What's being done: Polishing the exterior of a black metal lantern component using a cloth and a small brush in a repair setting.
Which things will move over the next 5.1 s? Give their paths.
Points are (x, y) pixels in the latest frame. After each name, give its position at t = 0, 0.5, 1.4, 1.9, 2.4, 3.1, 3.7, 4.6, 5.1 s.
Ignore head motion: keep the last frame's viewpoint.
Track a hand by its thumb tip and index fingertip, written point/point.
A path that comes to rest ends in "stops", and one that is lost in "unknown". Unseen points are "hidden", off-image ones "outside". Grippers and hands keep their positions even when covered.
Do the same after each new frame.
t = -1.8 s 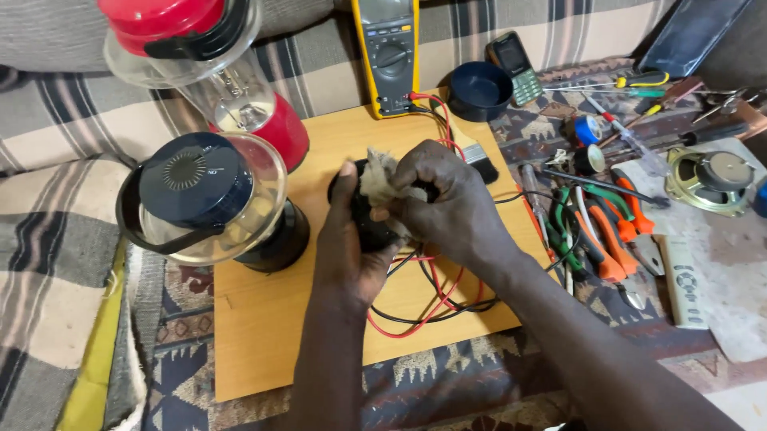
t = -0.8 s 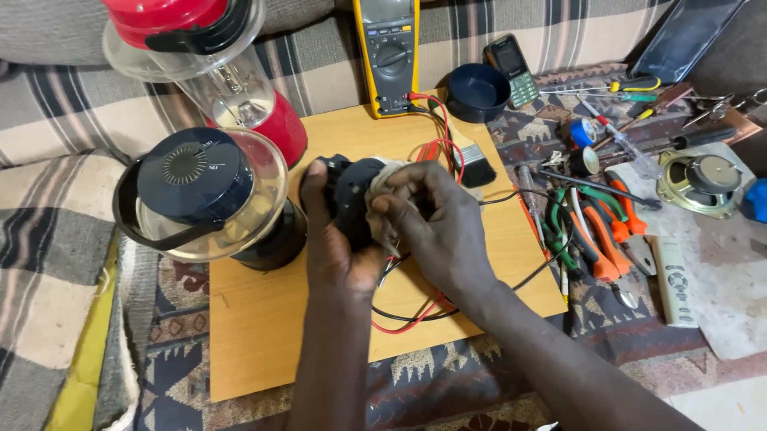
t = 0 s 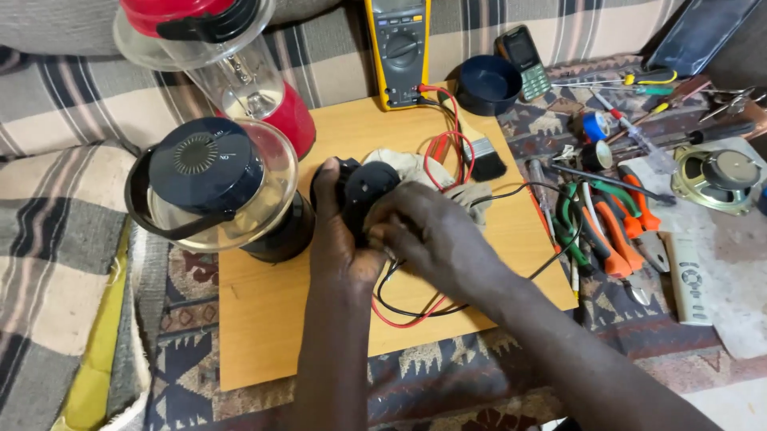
black cylindrical lantern battery holder: (358, 195) (365, 196) (366, 198) (388, 180) (395, 176) (413, 180) (394, 171) (414, 187) (393, 163)
grey-beige polishing rag: (413, 204) (414, 204) (407, 216) (460, 179) (422, 198) (450, 190) (466, 185) (442, 157) (467, 175)
left hand: (331, 152)/(366, 169) (349, 159)/(383, 172) (361, 156)/(382, 175) (419, 158)/(383, 156) (428, 180)/(382, 147) (447, 200)/(391, 147) (434, 184)/(369, 132) (432, 190)/(412, 161) (441, 185)/(373, 133)
right hand: (377, 230)/(372, 215) (379, 225)/(373, 205) (367, 227)/(370, 208) (474, 129)/(474, 136) (417, 170)/(433, 149) (461, 133)/(454, 135) (489, 130)/(486, 124) (430, 142)/(456, 147) (476, 136)/(470, 143)

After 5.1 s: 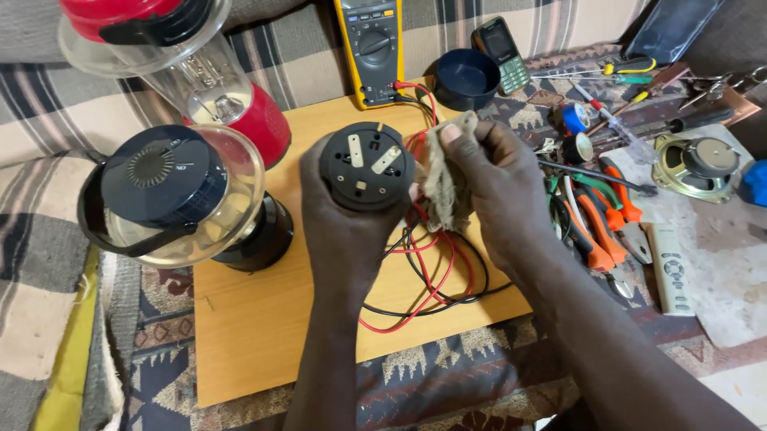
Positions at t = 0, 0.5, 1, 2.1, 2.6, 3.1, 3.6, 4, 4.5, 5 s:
black cylindrical lantern battery holder: (367, 168) (353, 191) (359, 197) (378, 203) (347, 203) (350, 200) (358, 211) (343, 212) (354, 218) (353, 222)
grey-beige polishing rag: (445, 176) (429, 176) (431, 173) (432, 209) (438, 198) (420, 175) (400, 186) (406, 201) (393, 213) (384, 191)
left hand: (418, 189)/(344, 137) (287, 157)/(360, 152) (284, 169)/(373, 162) (351, 160)/(388, 164) (301, 165)/(351, 166) (313, 163)/(322, 168) (315, 166)/(316, 192) (283, 174)/(319, 188) (298, 177)/(340, 190) (272, 161)/(339, 205)
right hand: (451, 136)/(446, 143) (430, 146)/(422, 153) (439, 140)/(431, 139) (403, 179)/(414, 182) (426, 160)/(423, 156) (429, 154)/(435, 139) (384, 184)/(391, 183) (399, 183)/(393, 197) (367, 225)/(351, 224) (388, 172)/(383, 180)

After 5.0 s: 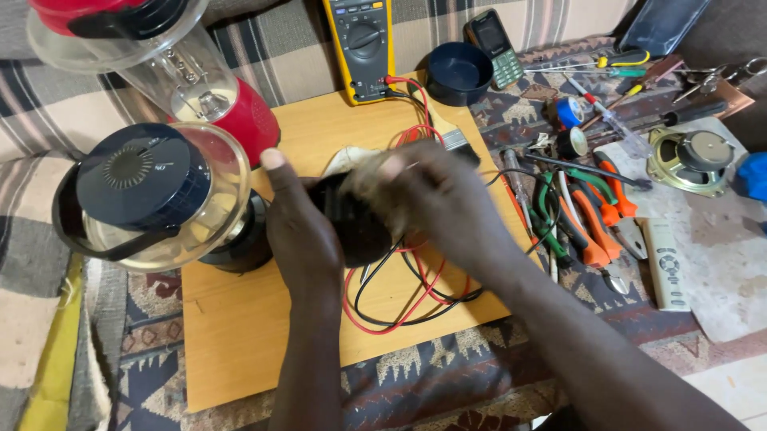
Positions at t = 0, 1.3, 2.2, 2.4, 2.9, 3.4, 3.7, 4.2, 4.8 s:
black cylindrical lantern battery holder: (350, 219) (359, 208) (355, 174) (379, 182) (393, 197) (385, 187) (376, 185) (368, 184) (383, 194)
grey-beige polishing rag: (381, 188) (383, 180) (431, 169) (405, 186) (410, 165) (438, 168) (430, 176) (424, 199) (462, 158)
left hand: (266, 158)/(336, 202) (331, 164)/(354, 160) (389, 204)/(338, 156) (404, 202)/(370, 161) (406, 197)/(394, 163) (407, 202)/(382, 153) (411, 202)/(377, 150) (397, 196)/(369, 148) (396, 207)/(376, 138)
right hand: (385, 168)/(381, 176) (384, 164)/(397, 185) (438, 136)/(412, 135) (382, 171)/(385, 136) (380, 163)/(416, 166) (441, 135)/(424, 150) (422, 151)/(416, 140) (408, 189)/(398, 165) (473, 135)/(459, 132)

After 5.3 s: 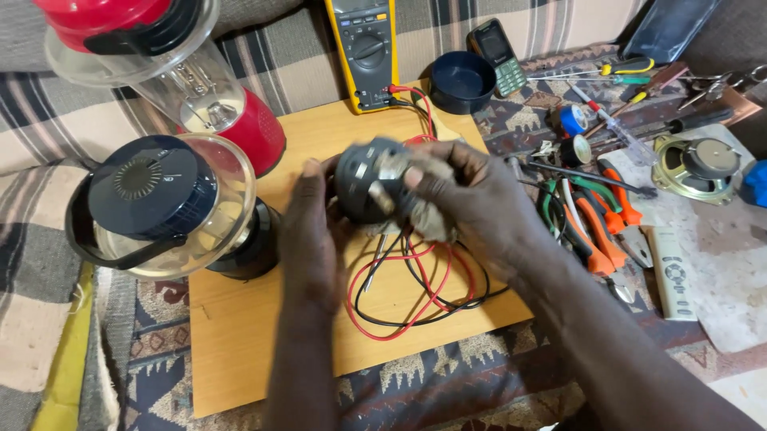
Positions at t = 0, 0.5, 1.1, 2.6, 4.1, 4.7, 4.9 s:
black cylindrical lantern battery holder: (373, 183) (385, 219) (376, 221) (380, 230) (343, 210) (355, 216) (358, 216)
grey-beige polishing rag: (430, 199) (413, 183) (397, 194) (395, 200) (350, 193) (375, 182) (374, 181)
left hand: (307, 164)/(352, 153) (346, 163)/(375, 160) (331, 156)/(377, 181) (325, 162)/(362, 176) (277, 158)/(332, 172) (304, 159)/(332, 188) (310, 157)/(339, 188)
right hand: (415, 178)/(407, 160) (413, 170)/(391, 186) (386, 192)/(386, 182) (395, 198)/(389, 183) (355, 217)/(363, 209) (392, 189)/(398, 193) (392, 185)/(389, 190)

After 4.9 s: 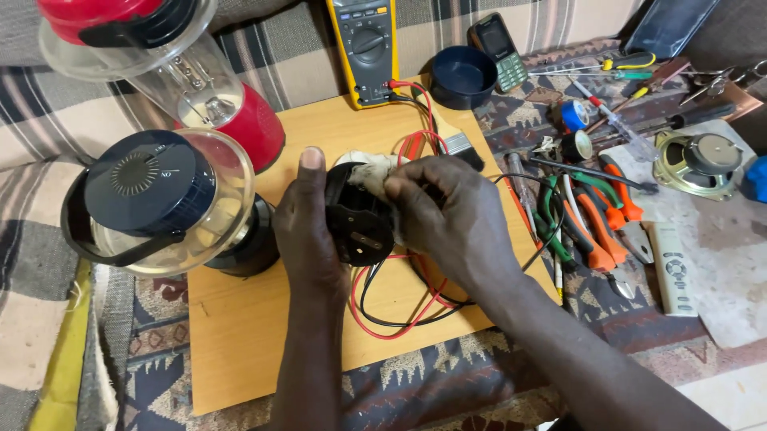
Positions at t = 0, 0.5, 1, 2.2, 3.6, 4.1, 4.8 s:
black cylindrical lantern battery holder: (358, 214) (346, 215) (358, 200) (334, 204) (364, 193) (367, 192) (361, 211)
grey-beige polishing rag: (375, 178) (367, 181) (436, 191) (414, 192) (416, 210) (447, 165) (397, 196)
left hand: (310, 155)/(340, 186) (290, 159)/(332, 181) (333, 169)/(328, 168) (276, 178)/(319, 186) (323, 159)/(336, 168) (330, 160)/(338, 165) (359, 169)/(358, 181)
right hand: (393, 183)/(390, 188) (381, 190)/(383, 194) (444, 158)/(440, 154) (363, 246)/(361, 196) (404, 216)/(412, 198) (437, 150)/(459, 137) (368, 243)/(382, 184)

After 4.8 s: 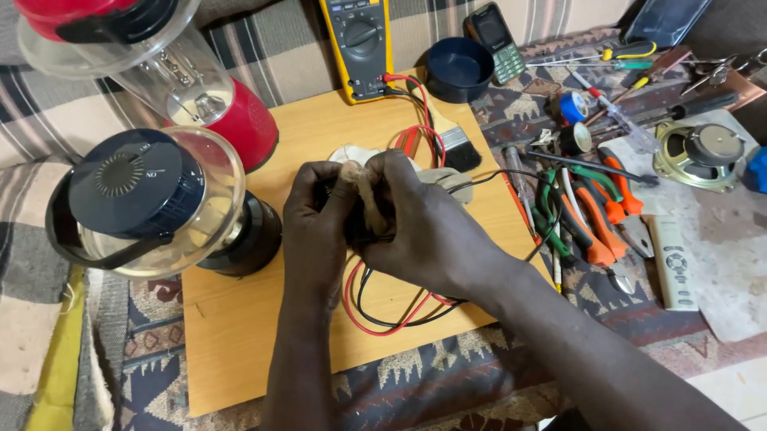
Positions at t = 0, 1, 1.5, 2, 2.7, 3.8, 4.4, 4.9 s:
black cylindrical lantern battery holder: (354, 213) (341, 215) (338, 207) (334, 205) (346, 203) (339, 213) (329, 208) (329, 208)
grey-beige polishing rag: (389, 198) (395, 196) (399, 185) (383, 196) (407, 172) (402, 195) stops
left hand: (350, 170)/(350, 182) (305, 157)/(337, 180) (291, 156)/(321, 160) (290, 159)/(310, 190) (311, 153)/(327, 165) (323, 161)/(325, 186) (282, 162)/(307, 190) (290, 165)/(312, 177)
right hand: (361, 246)/(375, 185) (348, 268)/(361, 212) (406, 163)/(402, 164) (360, 233)/(355, 179) (393, 167)/(413, 179) (355, 241)/(344, 178) (345, 249)/(334, 184) (350, 247)/(341, 161)

